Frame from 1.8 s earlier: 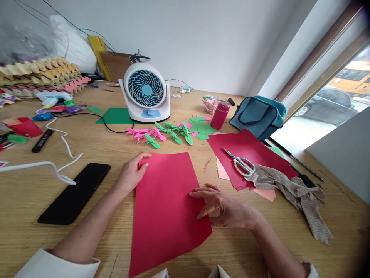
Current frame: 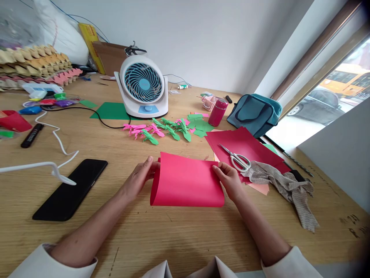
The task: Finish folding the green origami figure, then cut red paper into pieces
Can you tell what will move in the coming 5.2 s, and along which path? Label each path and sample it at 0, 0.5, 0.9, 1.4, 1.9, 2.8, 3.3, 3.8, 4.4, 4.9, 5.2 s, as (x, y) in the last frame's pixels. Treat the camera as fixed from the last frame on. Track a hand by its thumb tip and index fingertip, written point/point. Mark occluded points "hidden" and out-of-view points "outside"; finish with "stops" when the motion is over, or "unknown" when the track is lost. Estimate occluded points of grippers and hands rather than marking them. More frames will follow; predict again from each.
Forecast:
left hand: (153, 158)/(167, 170) (164, 165)/(161, 174) (165, 167)/(164, 172) (162, 164)/(160, 172) (161, 164)/(157, 170) (164, 165)/(161, 161) (164, 165)/(156, 172) (164, 165)/(157, 171) (164, 165)/(158, 170) stops

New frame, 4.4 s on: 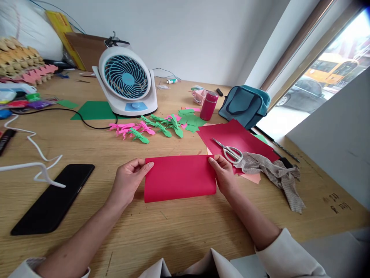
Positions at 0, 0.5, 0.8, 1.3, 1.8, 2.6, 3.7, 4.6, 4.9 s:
red paper sheet: (180, 178) (179, 178) (178, 181) (177, 183) (176, 189) (175, 193) (179, 192) (174, 194) (174, 194)
left hand: (155, 165)/(149, 169) (154, 164)/(149, 168) (153, 163)/(149, 167) (152, 165)/(147, 172) (150, 172)/(144, 178) (149, 176)/(148, 179) (181, 189)/(176, 184) (178, 189)/(179, 182) (177, 193)/(177, 178)
right hand: (210, 159)/(212, 163) (209, 160)/(211, 163) (206, 161)/(209, 164) (203, 162)/(206, 166) (200, 169)/(203, 172) (200, 173)/(200, 170) (199, 173)/(194, 177) (182, 186)/(171, 176) (182, 191)/(172, 174)

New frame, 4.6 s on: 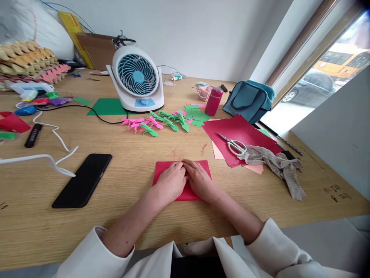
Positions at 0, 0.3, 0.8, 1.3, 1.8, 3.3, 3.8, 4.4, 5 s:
left hand: (187, 176)/(187, 171) (185, 180)/(185, 167) (183, 185)/(184, 168) (182, 185)/(184, 167) (179, 183)/(181, 167) (181, 180)/(176, 166) (191, 192)/(184, 169) (171, 197)/(168, 175) (169, 182)/(168, 170)
right hand: (190, 174)/(179, 165) (190, 179)/(180, 164) (188, 178)/(181, 163) (187, 179)/(182, 163) (182, 179)/(185, 162) (185, 180)/(182, 166) (195, 178)/(192, 166) (202, 179)/(201, 166) (204, 178)/(203, 163)

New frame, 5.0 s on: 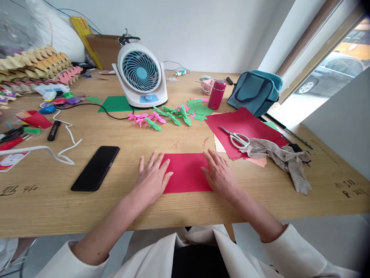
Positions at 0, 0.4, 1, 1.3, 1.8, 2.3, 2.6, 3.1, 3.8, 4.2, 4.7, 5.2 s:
red paper sheet: (185, 172) (182, 171) (178, 152) (171, 149) (185, 146) (180, 152) (182, 154) (177, 148) (180, 151) (187, 154) (182, 137) (181, 144)
left hand: (170, 172)/(170, 161) (176, 162)/(180, 151) (163, 142)/(169, 145) (146, 131)/(161, 137) (169, 145)/(175, 144) (171, 147)/(173, 150) (175, 151)/(176, 152) (167, 143)/(169, 143) (165, 142)/(159, 128) (163, 145)/(167, 143) (157, 143)/(160, 143) (161, 141)/(159, 151)
right hand: (203, 169)/(203, 154) (187, 194)/(180, 174) (188, 161)/(179, 158) (195, 147)/(185, 138) (200, 136)/(198, 137) (191, 143)/(190, 146) (196, 141)/(192, 145) (192, 145)/(191, 145) (193, 144)/(194, 139) (198, 141)/(195, 142) (193, 148)/(193, 147) (193, 148)/(190, 150)

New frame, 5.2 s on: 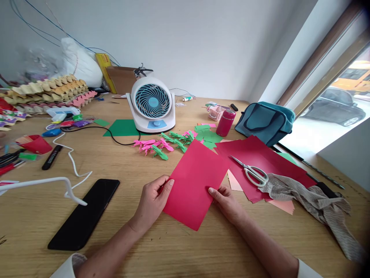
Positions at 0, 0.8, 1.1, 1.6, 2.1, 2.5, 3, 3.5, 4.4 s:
red paper sheet: (195, 184) (195, 199) (195, 197) (193, 203) (194, 202) (194, 201) (194, 202) (194, 201) (191, 202)
left hand: (172, 181)/(168, 194) (184, 189)/(180, 201) (184, 190)/(180, 203) (177, 184)/(168, 197) (175, 185)/(168, 198) (174, 184)/(166, 198) (174, 184)/(167, 198) (174, 183)/(165, 197) (174, 184)/(166, 194)
right hand: (209, 189)/(204, 190) (207, 194)/(203, 187) (209, 190)/(204, 187) (207, 192)/(202, 195) (207, 190)/(203, 197) (207, 189)/(204, 195) (205, 189)/(203, 195) (205, 188)/(203, 194) (213, 180)/(213, 188)

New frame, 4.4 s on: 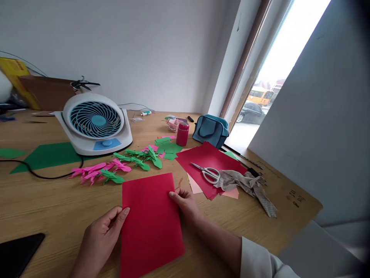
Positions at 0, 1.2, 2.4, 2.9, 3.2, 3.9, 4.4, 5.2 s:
red paper sheet: (151, 224) (144, 233) (147, 241) stops
left hand: (130, 211)/(121, 227) (119, 232)/(117, 235) (140, 237)/(139, 215) stops
right hand: (171, 192)/(174, 200) (132, 274)/(132, 248) outside/(134, 241) (145, 261)/(154, 221) (141, 242)/(147, 209) (151, 202)/(159, 184) (161, 202)/(167, 185) (167, 271)/(169, 229)

